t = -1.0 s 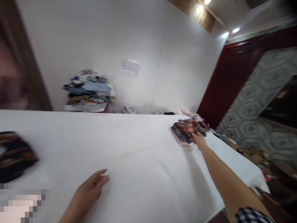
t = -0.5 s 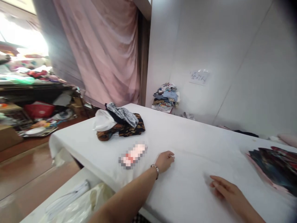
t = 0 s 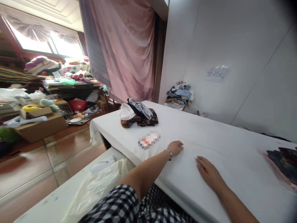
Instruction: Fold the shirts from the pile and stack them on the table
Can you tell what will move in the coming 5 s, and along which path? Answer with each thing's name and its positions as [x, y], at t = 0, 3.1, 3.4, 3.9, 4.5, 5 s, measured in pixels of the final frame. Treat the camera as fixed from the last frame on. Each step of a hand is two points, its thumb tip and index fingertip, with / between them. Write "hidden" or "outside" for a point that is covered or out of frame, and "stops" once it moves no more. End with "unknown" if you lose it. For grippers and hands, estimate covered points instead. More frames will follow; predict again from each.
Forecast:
black and white newspaper-print shirt: [142, 109] [142, 109] [144, 105] [202, 139] [204, 140] [201, 141]
left hand: [182, 148]/[183, 146] [141, 113]/[139, 113] [147, 104]/[146, 104] [201, 159]/[203, 159] [191, 150]/[192, 146] [189, 149]/[191, 144]

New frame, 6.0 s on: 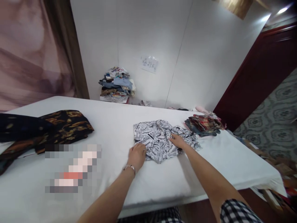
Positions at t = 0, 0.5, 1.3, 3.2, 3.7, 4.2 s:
black and white newspaper-print shirt: [162, 141] [153, 146] [147, 145] [150, 146] [147, 149] [150, 148]
right hand: [170, 138]/[170, 135] [177, 147]/[176, 149] [157, 113]/[156, 113] [178, 168]/[173, 168] [179, 164]/[170, 156] [191, 153]/[187, 147]

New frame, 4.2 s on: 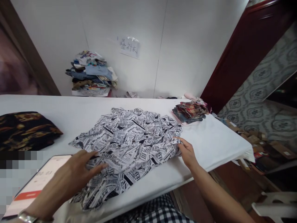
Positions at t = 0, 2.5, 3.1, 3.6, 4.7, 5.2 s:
black and white newspaper-print shirt: [132, 146] [139, 114] [132, 131] [134, 135] [127, 139] [119, 133]
left hand: [104, 163]/[97, 156] [79, 124]/[81, 120] [97, 167]/[102, 155] [94, 172]/[100, 163] [97, 180]/[100, 174] unknown

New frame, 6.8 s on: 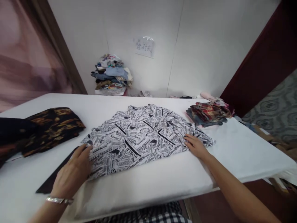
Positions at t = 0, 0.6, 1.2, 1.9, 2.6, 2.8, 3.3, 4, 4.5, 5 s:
black and white newspaper-print shirt: [142, 138] [142, 135] [149, 128] [150, 130] [146, 136] [145, 136] [145, 138] [142, 137] [142, 133] [140, 135]
right hand: [185, 142]/[182, 138] [190, 137]/[188, 135] [196, 136]/[193, 132] [193, 136]/[192, 132] [188, 139]/[185, 136] [189, 139]/[186, 137] [192, 140]/[188, 138] [195, 141]/[189, 140] [208, 136]/[203, 132] [209, 140]/[205, 139]

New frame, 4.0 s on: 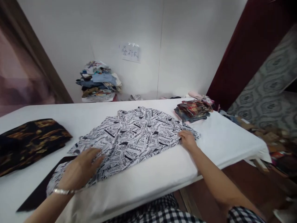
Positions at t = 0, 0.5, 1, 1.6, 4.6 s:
black and white newspaper-print shirt: [132, 139] [132, 136] [132, 139] [134, 140] [125, 146]
left hand: [105, 158]/[105, 152] [106, 170]/[114, 165] unknown
right hand: [183, 137]/[178, 137] [194, 131]/[190, 127] [196, 134]/[193, 134] [161, 114]/[160, 115] [144, 142]/[146, 140]

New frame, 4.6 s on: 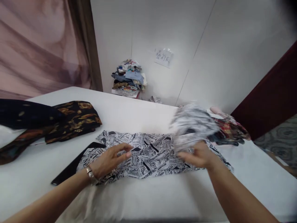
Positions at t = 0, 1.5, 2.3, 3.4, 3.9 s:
black and white newspaper-print shirt: [155, 152] [155, 154] [166, 154] [170, 153] [170, 153]
left hand: [131, 152]/[133, 150] [128, 147]/[129, 138] [132, 147]/[130, 139] unknown
right hand: [180, 156]/[179, 153] [190, 134]/[186, 132] [162, 157]/[159, 146] [160, 163]/[156, 153] [162, 162]/[159, 149]

